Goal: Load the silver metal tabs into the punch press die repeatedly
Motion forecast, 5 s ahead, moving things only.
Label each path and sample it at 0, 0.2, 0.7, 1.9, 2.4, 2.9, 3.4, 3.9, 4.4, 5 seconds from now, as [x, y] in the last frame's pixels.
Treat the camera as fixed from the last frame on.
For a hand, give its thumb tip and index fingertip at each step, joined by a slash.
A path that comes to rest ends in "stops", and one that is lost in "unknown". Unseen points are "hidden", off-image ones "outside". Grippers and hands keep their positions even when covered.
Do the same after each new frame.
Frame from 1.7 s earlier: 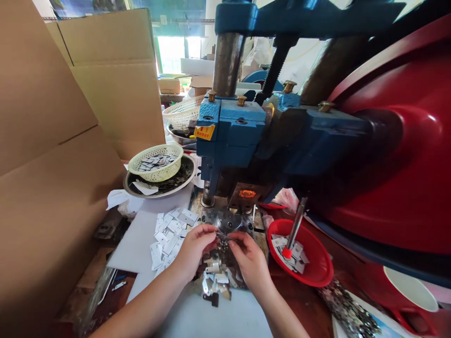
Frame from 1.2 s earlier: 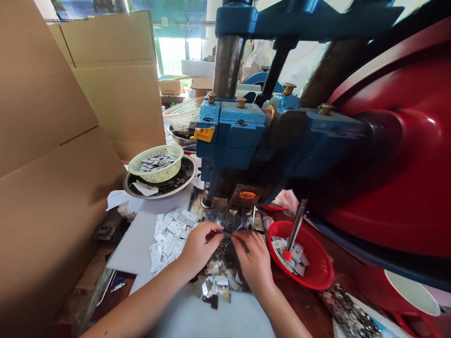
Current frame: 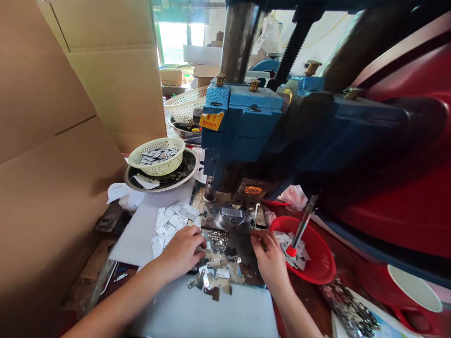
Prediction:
white rectangular plate: hidden hidden hidden hidden hidden hidden hidden [203, 245] [196, 240] [212, 239]
silver metal tab: hidden hidden hidden [220, 227] [227, 210] [223, 209] [218, 208] hidden hidden hidden
left hand: [201, 252]/[205, 249] [203, 252]/[205, 249] [201, 255]/[203, 252] [215, 220]/[217, 218] [223, 210]/[225, 208] [226, 208]/[227, 207] [220, 206]/[221, 201] [199, 251]/[200, 245] [202, 239]/[200, 241] [206, 237]/[209, 230]
right hand: [253, 236]/[250, 234] [254, 233]/[250, 230] [247, 234]/[246, 226] [237, 209]/[236, 211] [234, 223]/[232, 211] [237, 221]/[235, 212] [251, 223]/[248, 217] [299, 249]/[277, 234] [254, 210]/[253, 214] [230, 242]/[228, 245]

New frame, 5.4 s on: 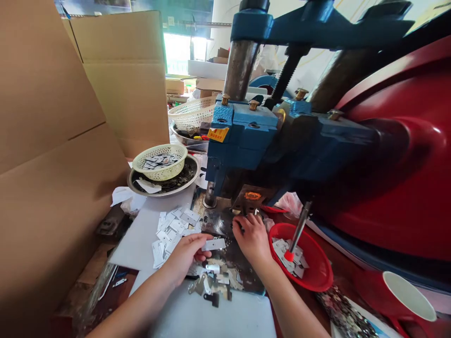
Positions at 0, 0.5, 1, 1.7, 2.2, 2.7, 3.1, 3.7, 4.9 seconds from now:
white rectangular plate: [214, 244] [221, 243] [233, 225] [238, 213] [230, 218] [230, 218] [230, 218] [230, 218] hidden
silver metal tab: hidden hidden hidden hidden hidden hidden hidden [220, 232] [232, 216]
left hand: [206, 237]/[212, 237] [212, 239]/[215, 237] [228, 225]/[231, 224] [226, 213]/[228, 203] [213, 251]/[217, 253] [216, 263]/[216, 264] [213, 257]/[218, 256] [215, 233]/[219, 229] [228, 215]/[230, 214]
right hand: [237, 223]/[233, 223] [235, 232]/[226, 230] [241, 226]/[236, 224] [253, 221]/[250, 218] [249, 240]/[245, 237] [250, 238]/[247, 239] [237, 215]/[235, 217] [235, 228]/[230, 221] [247, 224]/[238, 218]

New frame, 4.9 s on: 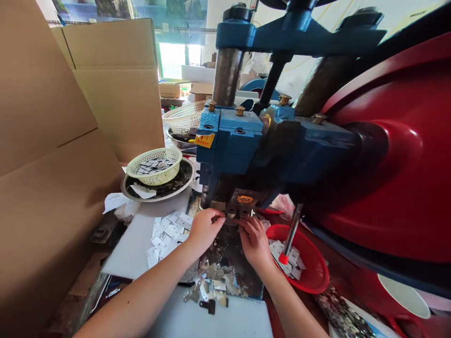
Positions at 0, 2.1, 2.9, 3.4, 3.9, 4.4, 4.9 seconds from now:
left hand: [223, 218]/[225, 217] [186, 275]/[191, 269] [203, 251]/[207, 250] [198, 245]/[202, 243] [197, 247]/[201, 244] [198, 246]/[202, 243] [203, 249]/[207, 238]

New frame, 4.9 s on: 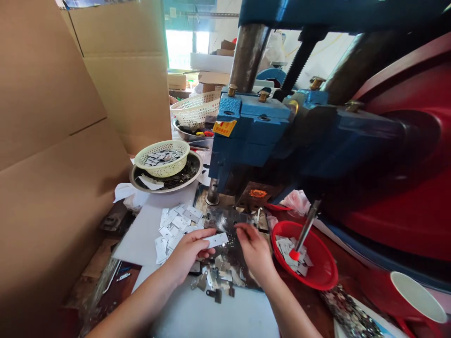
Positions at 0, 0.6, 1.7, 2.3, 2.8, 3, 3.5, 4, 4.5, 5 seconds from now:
white rectangular plate: [216, 240] hidden [238, 226] [237, 211] stops
left hand: [211, 241]/[214, 231] [227, 247]/[231, 243] [231, 227]/[232, 227] [230, 212]/[236, 206] [223, 240]/[226, 242] [222, 261]/[223, 258] [228, 272]/[228, 262] [226, 264]/[227, 261] [226, 263]/[227, 266] [224, 264]/[228, 265]
right hand: [238, 228]/[233, 228] [232, 250]/[226, 246] [243, 230]/[240, 226] [240, 212]/[238, 209] [254, 233]/[249, 232] [256, 246]/[251, 244] [240, 258]/[236, 253] [240, 260]/[238, 262] [251, 244]/[245, 241] [262, 235]/[248, 220]

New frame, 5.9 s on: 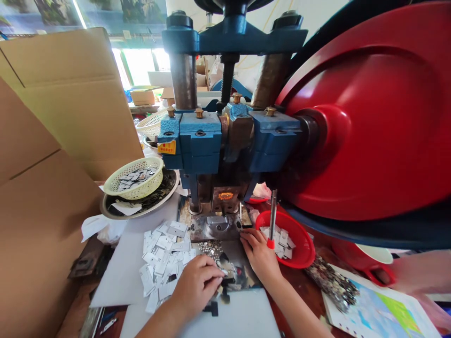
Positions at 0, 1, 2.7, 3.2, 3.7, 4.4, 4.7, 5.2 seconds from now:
silver metal tab: [223, 273] [210, 227] [212, 220] [212, 220] hidden hidden hidden hidden
left hand: [219, 277]/[226, 276] [204, 229]/[207, 225] [204, 238]/[207, 229] [206, 236]/[208, 225] [185, 252]/[189, 243] [181, 252]/[181, 247] [184, 251]/[185, 252] [188, 245]/[189, 242]
right hand: [244, 237]/[239, 235] [219, 225]/[214, 220] [277, 245]/[262, 240] [275, 243]/[257, 239] [275, 237]/[258, 226] [263, 221]/[262, 221] [232, 251]/[229, 253] [224, 233]/[222, 236]

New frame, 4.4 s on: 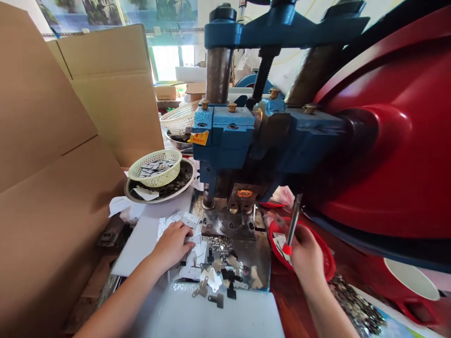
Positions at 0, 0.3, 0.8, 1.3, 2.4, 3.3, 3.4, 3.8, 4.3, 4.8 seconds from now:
white rectangular plate: hidden hidden [203, 239] [218, 237] [230, 218] stops
silver metal tab: hidden hidden hidden hidden hidden hidden hidden hidden [216, 242] [222, 219]
left hand: [192, 241]/[193, 237] [196, 241]/[197, 242] [201, 236]/[201, 234] [213, 241]/[217, 230] [225, 216]/[228, 215] [209, 257]/[211, 253] [211, 258]/[210, 249] [212, 261]/[218, 257] [212, 243]/[217, 239] [218, 221]/[221, 218]
right hand: [280, 226]/[279, 226] [243, 250]/[240, 251] [237, 231]/[235, 234] [239, 225]/[233, 219] [237, 218]/[236, 216] [262, 243]/[258, 241] [259, 242]/[255, 239] [254, 236]/[249, 231] [248, 227]/[244, 227] [233, 225]/[230, 217]

